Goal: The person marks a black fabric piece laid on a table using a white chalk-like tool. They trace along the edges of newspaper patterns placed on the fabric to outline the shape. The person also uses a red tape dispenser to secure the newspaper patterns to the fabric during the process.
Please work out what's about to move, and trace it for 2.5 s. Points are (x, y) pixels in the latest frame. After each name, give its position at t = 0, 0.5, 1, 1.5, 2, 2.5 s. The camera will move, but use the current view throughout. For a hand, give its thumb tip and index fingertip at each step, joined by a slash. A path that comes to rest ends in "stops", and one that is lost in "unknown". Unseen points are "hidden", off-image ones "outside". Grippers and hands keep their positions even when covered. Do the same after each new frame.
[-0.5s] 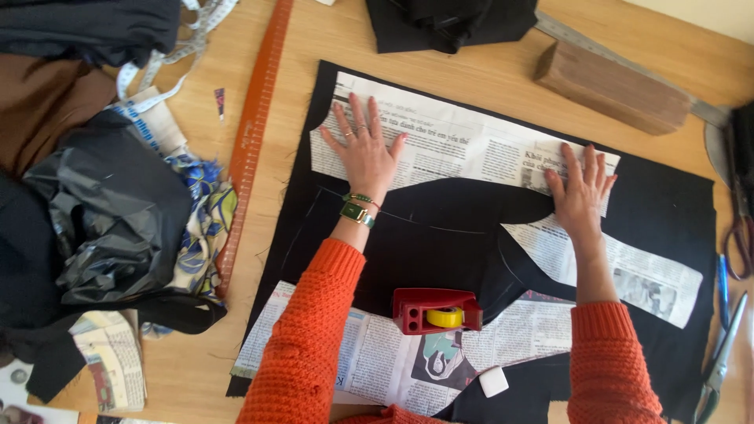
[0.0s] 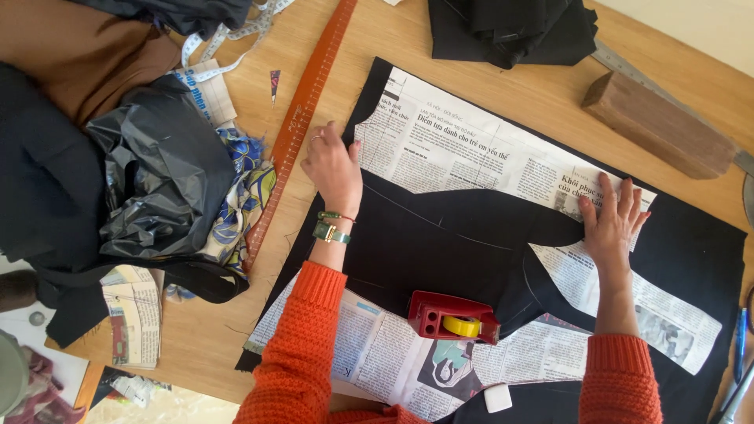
left hand: (357, 142)/(334, 126) (360, 145)/(352, 145) (379, 150)/(357, 143) (396, 127)/(388, 110) (394, 115)/(379, 105) (400, 111)/(384, 94)
right hand: (585, 197)/(600, 176) (585, 199)/(600, 177) (584, 198)/(598, 176) (580, 198)/(601, 178) (611, 206)/(651, 200) (622, 209)/(653, 210)

